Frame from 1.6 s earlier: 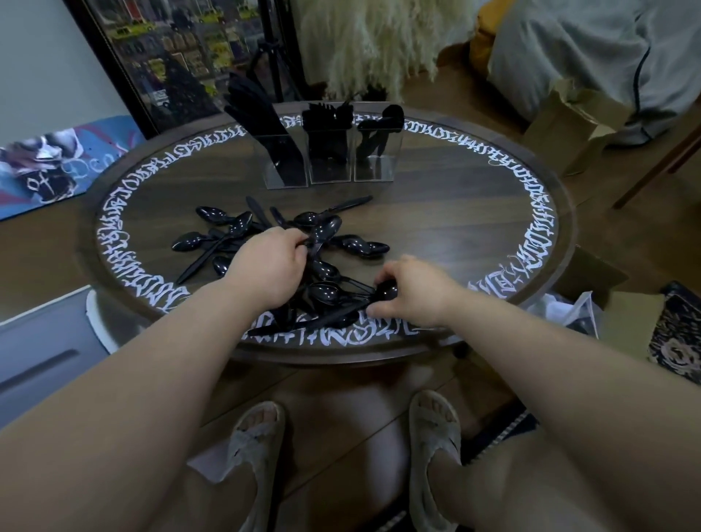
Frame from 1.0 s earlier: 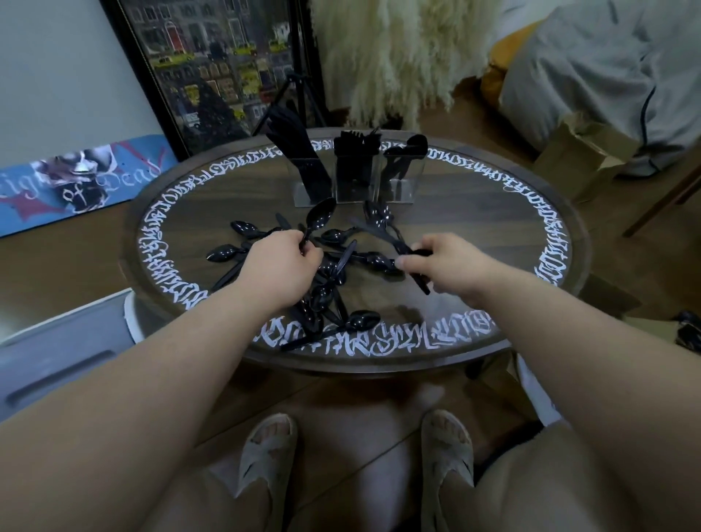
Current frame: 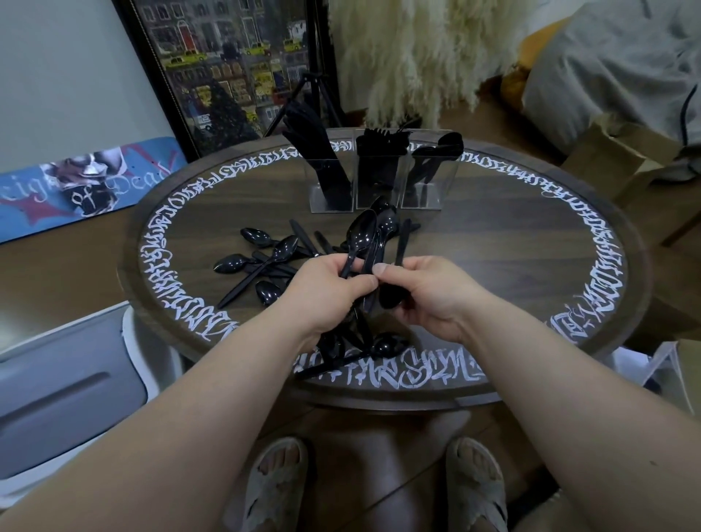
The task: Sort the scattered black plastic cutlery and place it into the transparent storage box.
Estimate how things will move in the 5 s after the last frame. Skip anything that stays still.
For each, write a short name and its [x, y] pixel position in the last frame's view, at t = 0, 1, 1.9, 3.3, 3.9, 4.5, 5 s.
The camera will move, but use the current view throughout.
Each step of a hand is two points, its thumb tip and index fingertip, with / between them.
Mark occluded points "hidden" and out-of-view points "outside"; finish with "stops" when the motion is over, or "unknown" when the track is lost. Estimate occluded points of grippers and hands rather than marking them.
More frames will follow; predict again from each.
black plastic spoon: [354, 250] [328, 231] [337, 237] [376, 258] [362, 238] [361, 240] [389, 258]
bunch of black plastic spoons: [376, 243] [372, 241] [375, 251] [382, 253] [367, 234] [366, 237] [392, 254]
black plastic spoon: [399, 263] [434, 209] [457, 189] [406, 210] [436, 210] [380, 271] [395, 254]
left hand: [375, 279]/[381, 275] [345, 252]/[338, 270] [347, 261]/[348, 279] [372, 263]/[383, 290] [342, 247]/[353, 267] [333, 254]/[347, 268] [375, 262]/[375, 291]
right hand: [370, 268]/[372, 277] [418, 236]/[415, 229] [431, 229]/[440, 220] [406, 236]/[396, 219] [426, 220]/[420, 213] [400, 265]/[384, 264] [407, 241]/[418, 213]

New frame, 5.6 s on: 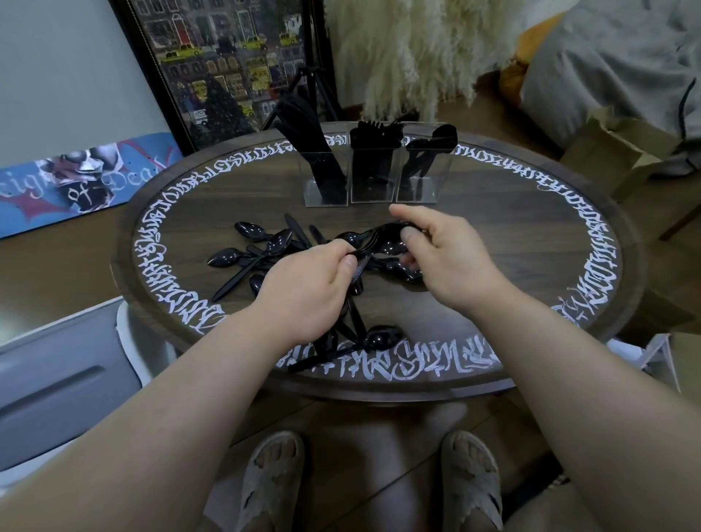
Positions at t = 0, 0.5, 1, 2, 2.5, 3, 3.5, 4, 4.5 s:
black plastic spoon: [369, 246] [417, 213] [451, 79] [427, 149] [429, 151] [430, 154] [412, 160] stops
bunch of black plastic spoons: [373, 243] [421, 210] [454, 76] [429, 147] [433, 148] [434, 151] [421, 160] stops
black plastic spoon: [375, 245] [422, 209] [454, 75] [430, 145] [434, 146] [435, 149] hidden hidden hidden
black plastic spoon: hidden hidden [353, 278] [353, 278] [353, 278] [353, 278] [353, 278] [361, 270] [364, 224]
pair of black plastic spoons: [389, 268] [389, 268] [389, 268] [389, 268] [389, 268] [389, 268] [389, 268] [395, 267] [397, 242]
left hand: [351, 249]/[358, 253] [372, 246]/[372, 205] [399, 136]/[396, 94] [426, 149]/[428, 107] [423, 146]/[429, 111] [428, 146]/[436, 108] [398, 197]/[400, 159] [375, 276]/[360, 252] [370, 225]/[365, 226]
right hand: [406, 226]/[388, 206] [469, 190]/[462, 170] [495, 51]/[486, 32] [441, 144]/[438, 125] [449, 147]/[441, 126] [449, 149]/[445, 123] [446, 187]/[443, 153] [401, 268]/[407, 238] [415, 260]/[413, 253]

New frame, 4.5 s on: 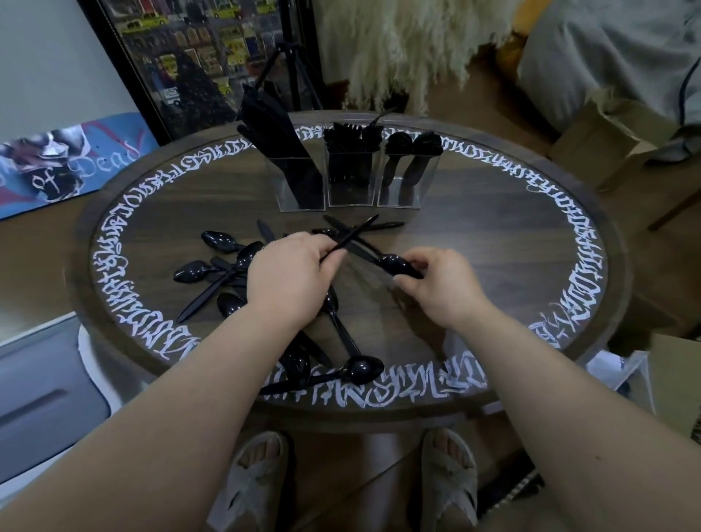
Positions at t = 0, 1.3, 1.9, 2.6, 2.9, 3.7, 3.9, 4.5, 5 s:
black plastic spoon: [337, 243] [283, 228] [310, 247] [321, 252] [307, 240] [339, 270] [344, 256] [351, 256] [438, 180]
pair of black plastic spoons: [376, 256] [373, 259] [359, 267] [347, 276] [341, 285] [343, 265] [347, 252] [355, 253] [440, 178]
left hand: [344, 243]/[340, 241] [269, 240]/[274, 233] [314, 253]/[299, 279] [325, 262]/[316, 285] [309, 255]/[314, 282] [344, 288]/[334, 315] [323, 268]/[329, 265] [324, 267]/[338, 262] [349, 238]/[342, 182]
right hand: [393, 276]/[391, 268] [404, 266]/[393, 263] [402, 259]/[381, 246] [386, 251]/[385, 231] [377, 254]/[370, 257] [369, 247]/[355, 223] [389, 233]/[375, 209] [395, 241]/[381, 218] [501, 164]/[493, 139]

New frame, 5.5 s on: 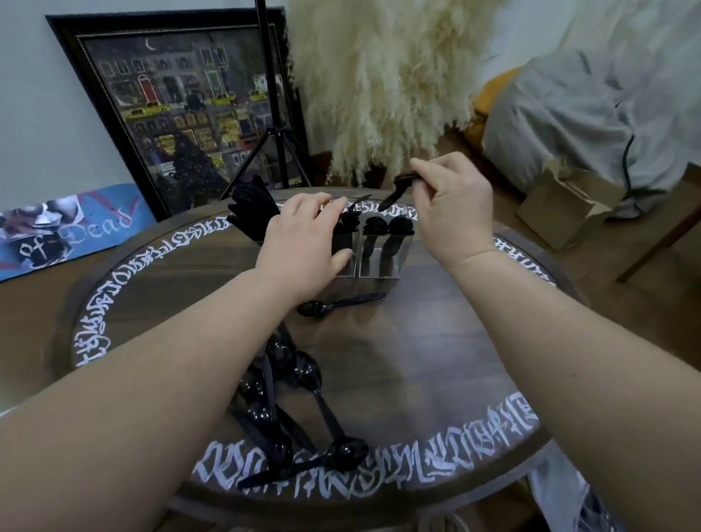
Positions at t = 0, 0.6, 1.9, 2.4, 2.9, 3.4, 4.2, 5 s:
black plastic spoon: [392, 197] [384, 236] [371, 236] [376, 242] [376, 242] [376, 242] hidden hidden
pair of black plastic spoons: [394, 195] [386, 235] [373, 236] [377, 242] [377, 242] [377, 242] hidden hidden
black plastic spoon: [340, 303] [340, 303] [340, 303] [338, 303] [353, 311] [348, 337] [401, 296] [372, 329]
black plastic spoon: [320, 399] [320, 399] [320, 399] [320, 399] [320, 399] [355, 406] [405, 378] [400, 433]
black plastic spoon: hidden hidden hidden hidden [304, 347] [333, 346] [359, 302] [326, 371]
black plastic spoon: hidden hidden hidden hidden hidden [297, 354] [306, 309] [274, 341]
left hand: [349, 247]/[339, 193] [326, 244]/[318, 189] [322, 252]/[318, 197] [301, 318]/[298, 286] [303, 335]/[288, 311] [295, 350]/[303, 318] [305, 305]/[306, 298] [288, 349]/[288, 353]
right hand: [418, 178]/[408, 164] [388, 234]/[392, 194] [356, 243]/[364, 195] [355, 301]/[347, 276] [357, 317]/[357, 311] [321, 375]/[350, 364] [365, 330]/[378, 325] [337, 380]/[341, 381]

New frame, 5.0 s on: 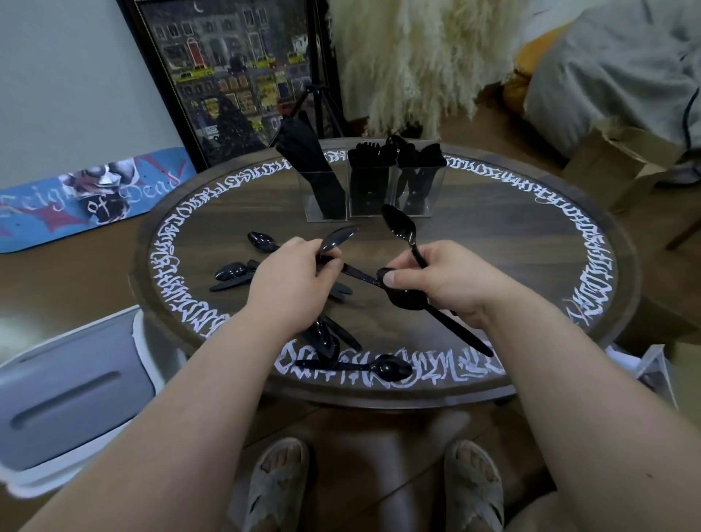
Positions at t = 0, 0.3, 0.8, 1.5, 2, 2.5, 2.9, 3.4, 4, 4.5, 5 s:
black plastic spoon: [413, 245] [462, 204] [457, 217] [467, 218] [439, 212] [438, 210] [446, 212] [447, 213] [443, 256] [381, 250] [372, 253]
black plastic spoon: [440, 316] [444, 271] [435, 276] [449, 275] [411, 265] [416, 264] [403, 273] [378, 252] [349, 235] [361, 242] [368, 254]
black plastic spoon: [370, 280] [369, 254] [378, 240] [392, 264] [371, 261] [367, 252] [347, 239] [373, 254] [348, 236] [361, 243] [370, 254]
black plastic spoon: [325, 247] [318, 240] [323, 233] [336, 235] [358, 248] [365, 252] [346, 239] [373, 254] [348, 236] [361, 243] [370, 254]
left hand: [338, 253]/[337, 260] [325, 244]/[317, 263] [336, 243]/[334, 262] [357, 237]/[345, 253] [360, 248]/[360, 279] [365, 256]/[378, 268] [334, 246]/[333, 273] [366, 259]/[370, 281] [341, 241]/[342, 269] [351, 248]/[354, 274] [359, 261]/[363, 291]
right hand: [382, 278]/[385, 280] [438, 213]/[434, 221] [410, 226]/[417, 239] [433, 239]/[447, 244] [385, 243]/[400, 243] [401, 235]/[403, 242] [405, 242]/[399, 234] [392, 236]/[403, 238] [432, 218]/[417, 225] [401, 230]/[407, 227] [405, 224]/[396, 208]

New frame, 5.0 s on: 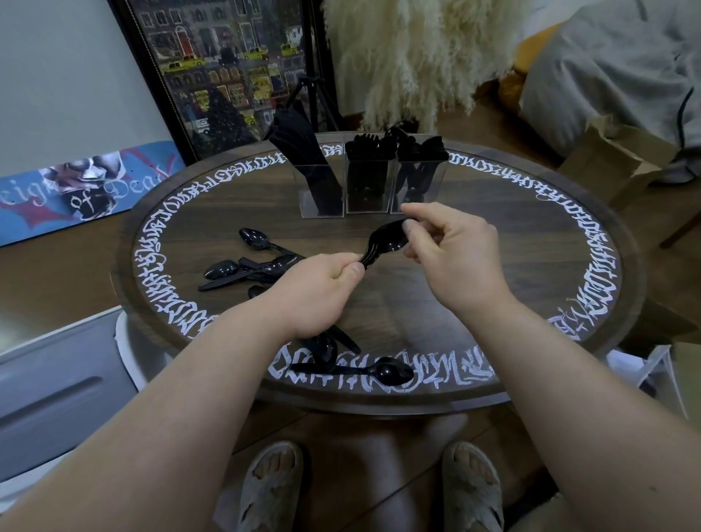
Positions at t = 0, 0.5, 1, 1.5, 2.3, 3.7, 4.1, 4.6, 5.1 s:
black plastic spoon: [372, 250] [374, 242] [376, 233] [496, 104] [436, 146] [430, 157] stops
black plastic spoon: [370, 251] [372, 243] [374, 235] [496, 104] [436, 146] [430, 157] stops
black plastic spoon: [370, 251] [372, 243] [374, 235] [496, 104] [436, 146] [430, 157] stops
black plastic spoon: [370, 251] [372, 243] [374, 235] [496, 104] [436, 146] [430, 157] stops
left hand: [359, 259]/[363, 291] [358, 250]/[376, 235] [352, 242]/[371, 221] [387, 168]/[378, 121] [403, 120]/[400, 125] [395, 147]/[394, 133] [401, 128]/[396, 127] [426, 170]/[417, 137] [408, 174]/[408, 130]
right hand: [408, 220]/[398, 202] [412, 219]/[402, 198] [409, 223]/[400, 209] [559, 84]/[550, 67] [451, 129]/[443, 118] [442, 161]/[430, 130] [445, 161]/[431, 131] [436, 171]/[438, 125] [440, 177]/[451, 120]

